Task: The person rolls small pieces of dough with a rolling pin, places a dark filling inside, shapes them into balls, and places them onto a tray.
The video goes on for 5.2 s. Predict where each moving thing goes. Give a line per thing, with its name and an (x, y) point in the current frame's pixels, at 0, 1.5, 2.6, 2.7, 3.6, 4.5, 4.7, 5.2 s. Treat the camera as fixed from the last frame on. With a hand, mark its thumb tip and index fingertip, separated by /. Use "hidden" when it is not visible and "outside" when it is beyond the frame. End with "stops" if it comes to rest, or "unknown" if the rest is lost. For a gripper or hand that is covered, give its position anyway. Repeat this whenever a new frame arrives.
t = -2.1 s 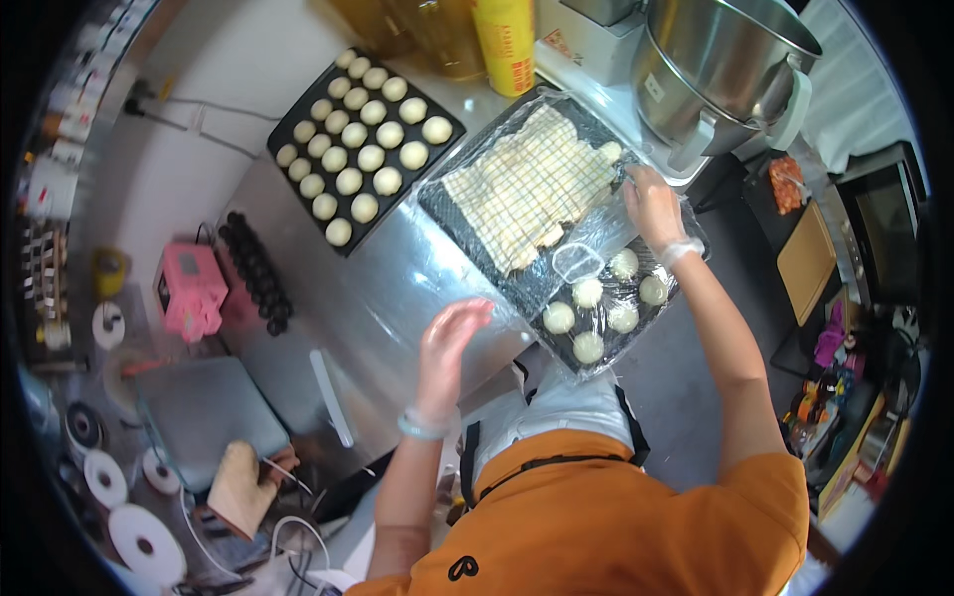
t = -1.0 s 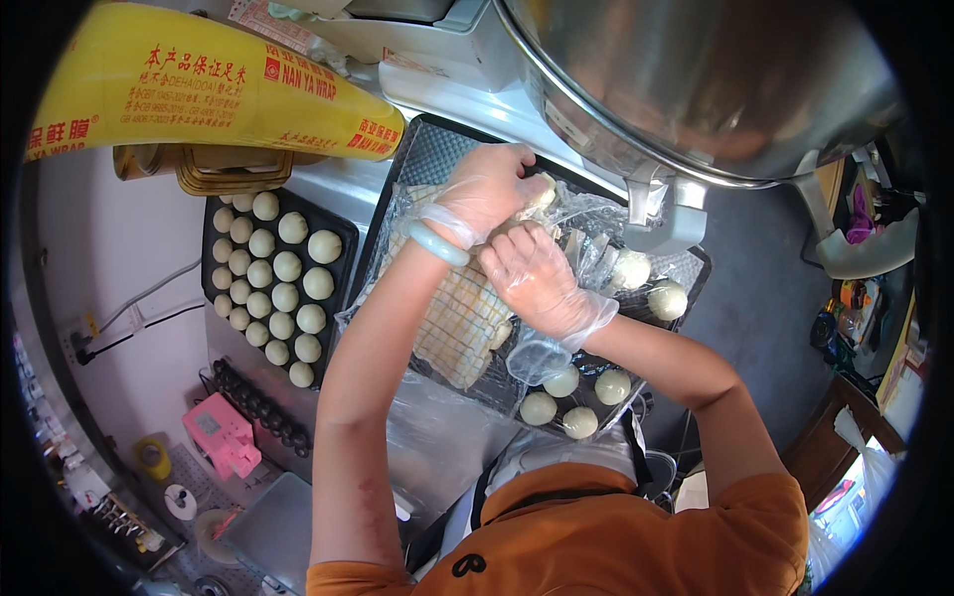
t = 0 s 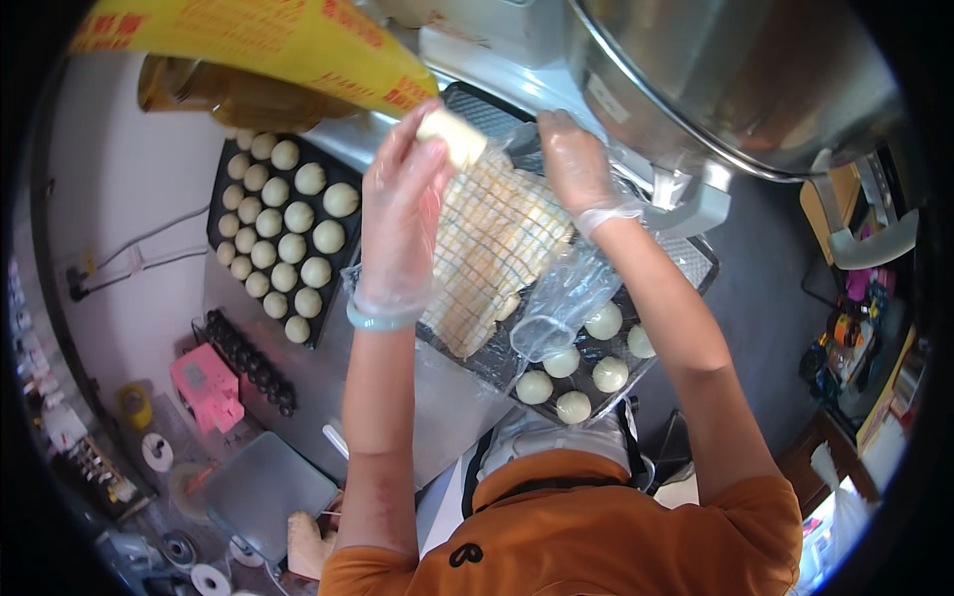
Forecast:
pale dough piece: (452, 139) (371, 432) (372, 430) (374, 428) hidden (379, 427) stops
translucent white rolling pin: (337, 443) (337, 443) (337, 443) (337, 443) (337, 443) (362, 437) (370, 449) (386, 436)
clear plastic wrap sheet: (544, 283) (522, 281) stops
left hand: (430, 137)/(434, 105) (380, 424)/(374, 414) (395, 440)/(366, 419) (400, 438)/(368, 417) (403, 398)/(365, 374) (366, 479)/(345, 477) (381, 458)/(365, 453) (376, 451)/(372, 452)
right hand: (552, 137)/(546, 127) (400, 448)/(372, 425) (405, 430)/(376, 408) (404, 430)/(377, 410) (408, 413)/(378, 385) (362, 436)/(356, 437) (376, 456)/(366, 442) (389, 440)/(396, 416)

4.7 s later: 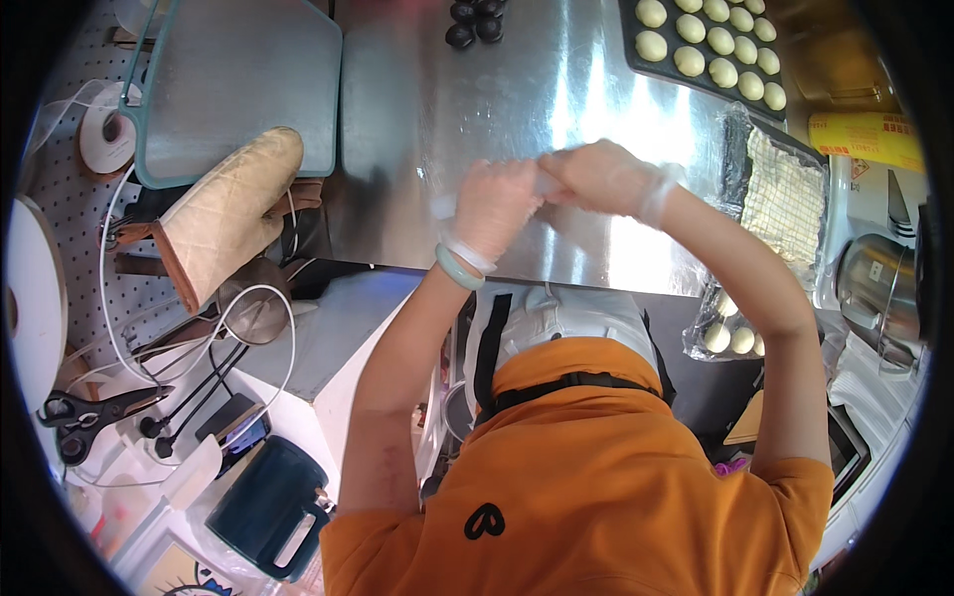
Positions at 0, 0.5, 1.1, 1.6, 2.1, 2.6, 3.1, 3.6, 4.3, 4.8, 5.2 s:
translucent white rolling pin: (534, 182) (570, 192) (564, 169) (562, 202) (574, 180) (544, 177) (520, 171) (569, 180) (567, 134) (577, 189) (606, 177)
left hand: (543, 204)/(529, 178) (539, 192)/(521, 185) (533, 139)/(530, 97) (536, 205)/(515, 164) (567, 204)/(522, 190) (519, 179)/(470, 170) (469, 158)/(422, 156) (539, 161)/(505, 131) (553, 72)/(525, 36) (582, 148)/(599, 110) (626, 121)/(636, 79)
right hand: (557, 198)/(553, 173) (591, 204)/(605, 194) (594, 154)/(602, 121) (594, 216)/(596, 184) (584, 169)/(555, 144) (514, 146)/(487, 113) (529, 146)/(513, 133) (596, 185)/(594, 150) (595, 161)/(594, 139) (581, 210)/(609, 201) (618, 184)/(638, 175)

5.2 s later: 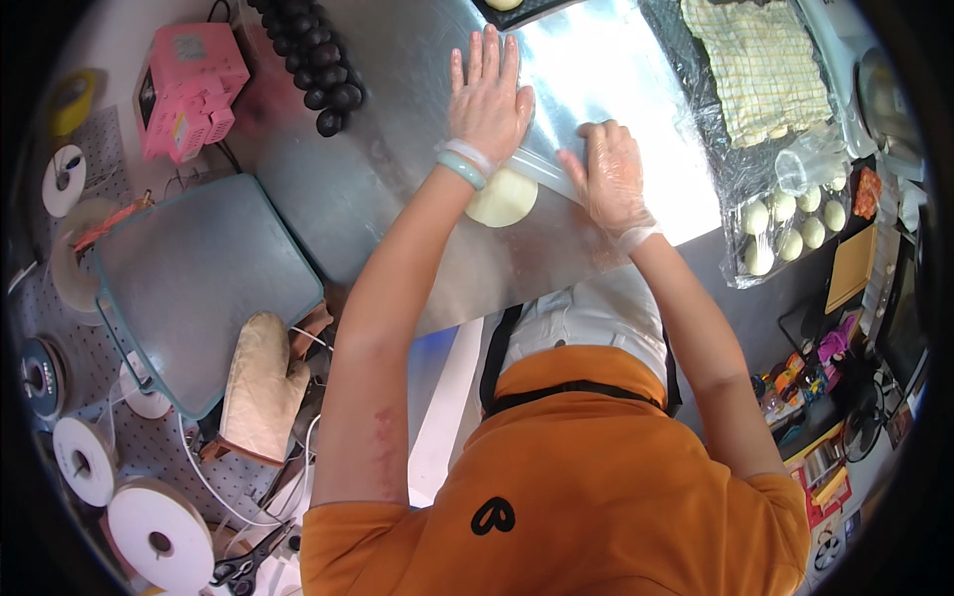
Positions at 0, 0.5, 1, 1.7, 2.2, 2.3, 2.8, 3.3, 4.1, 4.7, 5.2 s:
translucent white rolling pin: (541, 170) (508, 174) (523, 189) (520, 194) (520, 218) (519, 227) (517, 210) (492, 225) (497, 181) (471, 146) (522, 183)
left hand: (529, 89)/(509, 39) (467, 161)/(414, 141) (502, 185)/(451, 170) (489, 144)/(466, 99) (497, 190)/(477, 145) (494, 205)/(472, 161) (527, 137)/(526, 83) (491, 194)/(490, 143) (477, 190)/(432, 181) unknown
right hand: (563, 161)/(579, 136) (546, 141)/(516, 139) (524, 165)/(492, 126) (540, 201)/(545, 165) (538, 216)/(546, 164) (537, 234)/(544, 187) (536, 237)/(547, 211) (518, 266)/(510, 232) (500, 154)/(480, 118) (510, 136)/(490, 121) (554, 196)/(571, 168)

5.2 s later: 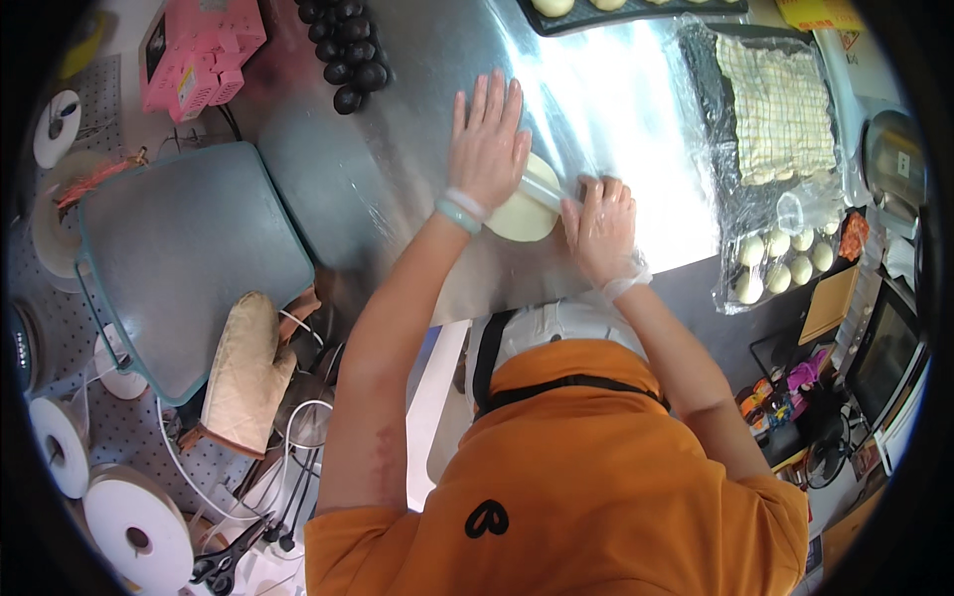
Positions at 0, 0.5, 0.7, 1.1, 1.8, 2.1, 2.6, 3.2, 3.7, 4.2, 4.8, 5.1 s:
pale dough piece: (522, 200) (522, 200) (522, 200) (513, 195) (510, 195) (517, 201) (516, 206) (515, 228) (500, 258) (420, 252) (371, 260) (336, 270)
translucent white rolling pin: (538, 188) (558, 155) (563, 94) (575, 82) stops
left hand: (525, 130)/(514, 79) (537, 51)/(502, 2) (493, 150)/(457, 104) (526, 220)/(495, 177) (501, 186)/(474, 148) (508, 177)/(506, 161) (506, 219)/(508, 202) (510, 258)/(510, 241) (469, 236)/(470, 222) (398, 233)/(474, 201) (319, 278)/(372, 213) (294, 292)/(333, 221)
right hand: (565, 205)/(586, 179) (584, 188)/(588, 164) (594, 124)/(593, 103) (534, 150)/(521, 127) (518, 156)/(512, 147) (528, 173)/(516, 150) (552, 215)/(536, 201) (557, 251)/(538, 241) (497, 224)/(500, 220) (476, 246)/(468, 243) (389, 84)/(359, 68) (384, 100)/(363, 78)

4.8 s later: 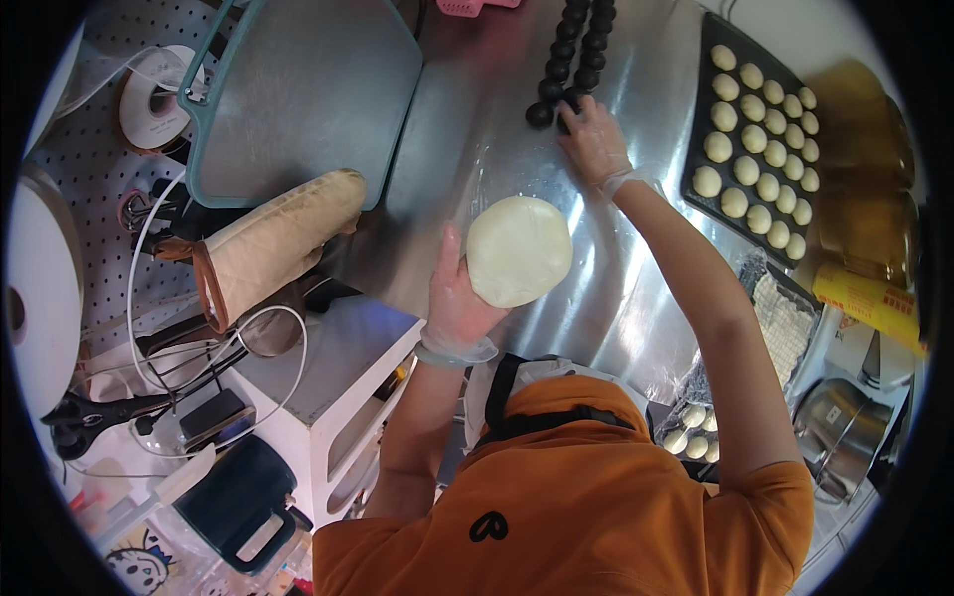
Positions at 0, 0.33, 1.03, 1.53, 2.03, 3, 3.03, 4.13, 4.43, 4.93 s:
pale dough piece: (519, 250) (504, 238) (592, 393) (608, 427) (575, 433) (528, 462) (531, 462) (529, 482) (518, 510) (500, 492)
left hand: (441, 223)/(518, 215) (425, 217)/(500, 196) (613, 543)/(544, 362) (612, 449)/(622, 404) (594, 471)/(594, 406) (574, 479)/(571, 444) (573, 476)/(572, 443) (557, 469)/(561, 485) (564, 496)/(552, 514) (532, 508)/(542, 487)
right hand: (569, 134)/(565, 106) (573, 148)/(580, 123) (578, 381)/(577, 309) (632, 432)/(591, 379) (615, 415)/(575, 378) (573, 472)/(529, 423) (576, 469)/(532, 422) (564, 486)/(528, 448) (528, 471)/(490, 454) (541, 502)/(497, 450)

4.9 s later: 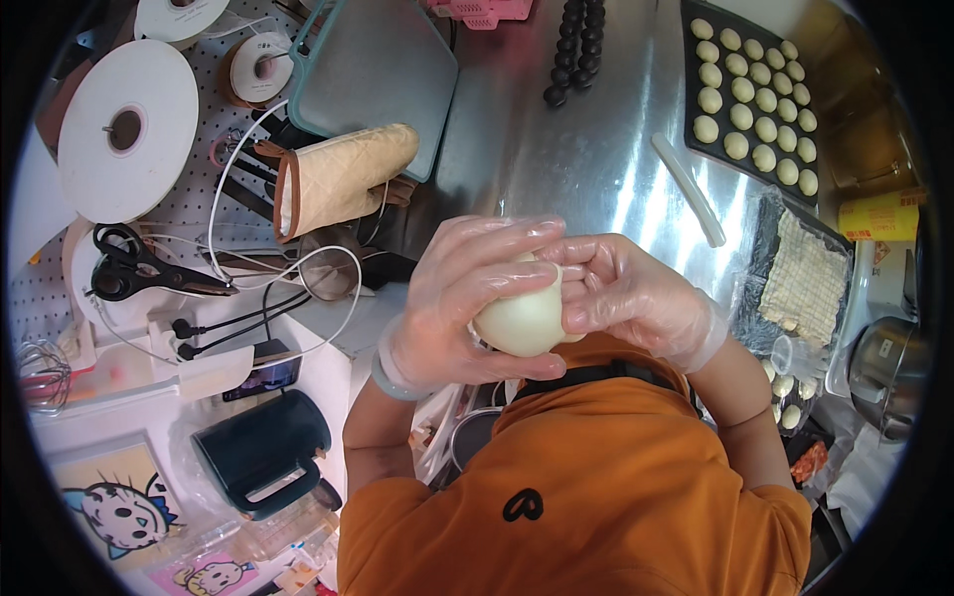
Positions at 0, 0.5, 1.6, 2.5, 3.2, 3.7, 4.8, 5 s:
pale dough piece: (520, 310) (532, 306) (511, 318) (506, 303) (540, 276) (556, 312) (546, 264) (553, 247)
dark filling ball: hidden hidden hidden hidden (549, 265) (552, 301) (544, 261) (552, 251)
left hand: (560, 362)/(552, 263) (590, 327)/(542, 264) (576, 352)/(528, 266) (573, 324)/(525, 249) (562, 330)/(573, 227) (557, 380)/(606, 274) (581, 272)/(546, 212) (570, 242)/(549, 192)
right hand: (561, 313)/(518, 275) (565, 296)/(535, 271) (550, 298)/(508, 262) (554, 290)/(524, 261) (573, 307)/(548, 274) (598, 341)/(577, 309) (568, 244)/(575, 206) (565, 246)/(566, 234)

